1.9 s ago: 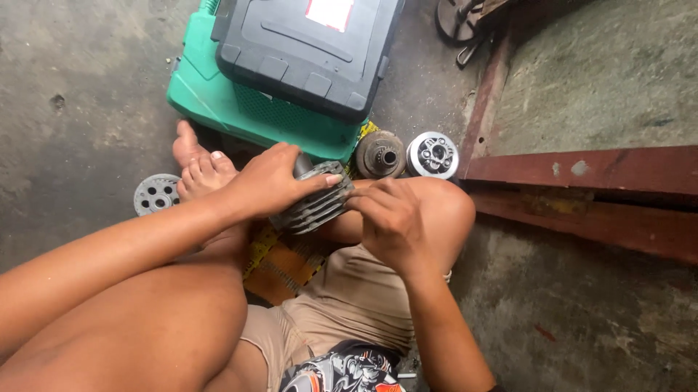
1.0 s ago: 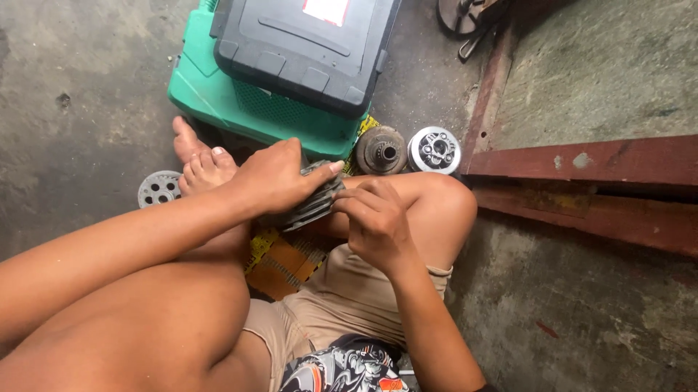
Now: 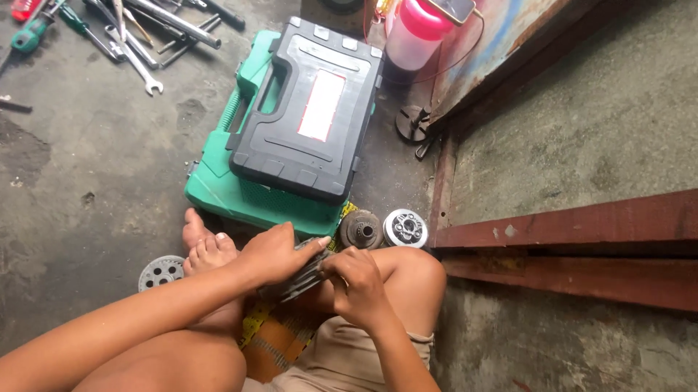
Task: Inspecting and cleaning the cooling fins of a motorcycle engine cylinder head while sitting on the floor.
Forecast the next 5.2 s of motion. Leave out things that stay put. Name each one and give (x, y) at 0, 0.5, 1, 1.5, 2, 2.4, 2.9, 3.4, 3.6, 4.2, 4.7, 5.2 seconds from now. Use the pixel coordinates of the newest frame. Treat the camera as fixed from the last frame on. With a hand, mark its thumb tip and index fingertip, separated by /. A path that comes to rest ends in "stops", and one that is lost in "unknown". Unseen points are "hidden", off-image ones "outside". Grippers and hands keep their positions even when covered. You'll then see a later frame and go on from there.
right hand: (331, 274)/(324, 273) (339, 274)/(331, 274) (334, 279)/(330, 281) (334, 272)/(331, 273) (334, 264)/(330, 266) (334, 267)/(332, 270) (335, 265)/(329, 267) (326, 273)/(320, 274) (327, 276)/(320, 273) (330, 269)/(320, 264) (343, 262)/(336, 258) (332, 253)/(336, 266)

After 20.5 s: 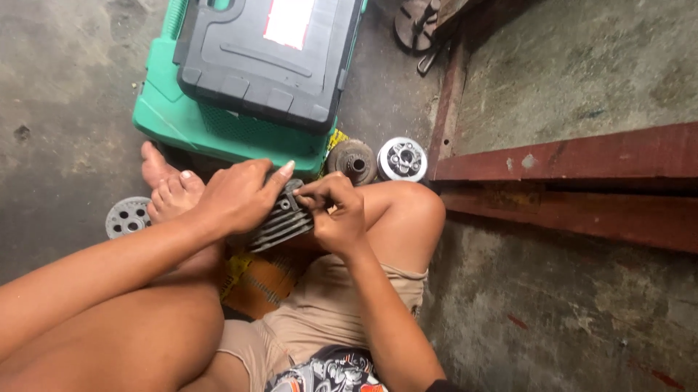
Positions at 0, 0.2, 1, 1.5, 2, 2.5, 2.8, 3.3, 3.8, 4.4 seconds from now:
small thin cleaning tool: (304, 199) (313, 196) (305, 202) (312, 193) (310, 194) (318, 196) (316, 196) (305, 206) (315, 196) (317, 201)

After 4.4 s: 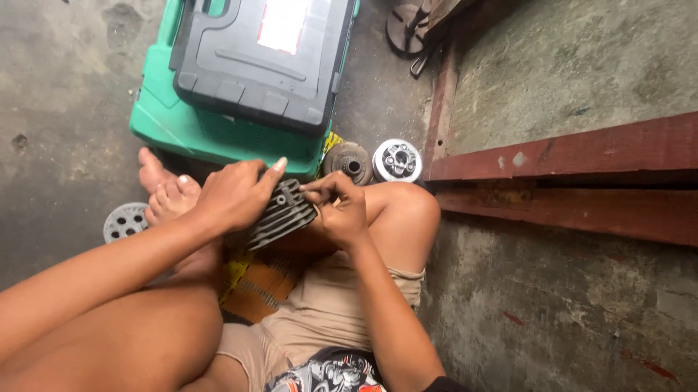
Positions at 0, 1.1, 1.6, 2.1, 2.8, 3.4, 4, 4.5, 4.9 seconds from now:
small thin cleaning tool: (313, 200) (304, 192) (297, 197) (308, 187) (299, 193) (302, 197) (308, 194) (300, 201) (319, 196)
left hand: (280, 166)/(262, 186) (282, 164)/(260, 181) (280, 163)/(260, 180) (282, 160)/(259, 177) (280, 162)/(259, 176) (282, 171)/(258, 183) (291, 173)/(259, 191) stops
right hand: (302, 195)/(322, 208) (296, 191)/(317, 202) (293, 193)/(313, 203) (299, 186)/(319, 196) (297, 189)/(317, 199) (298, 193)/(319, 206) (299, 194)/(319, 207) (298, 196)/(318, 211) (315, 191)/(337, 209)

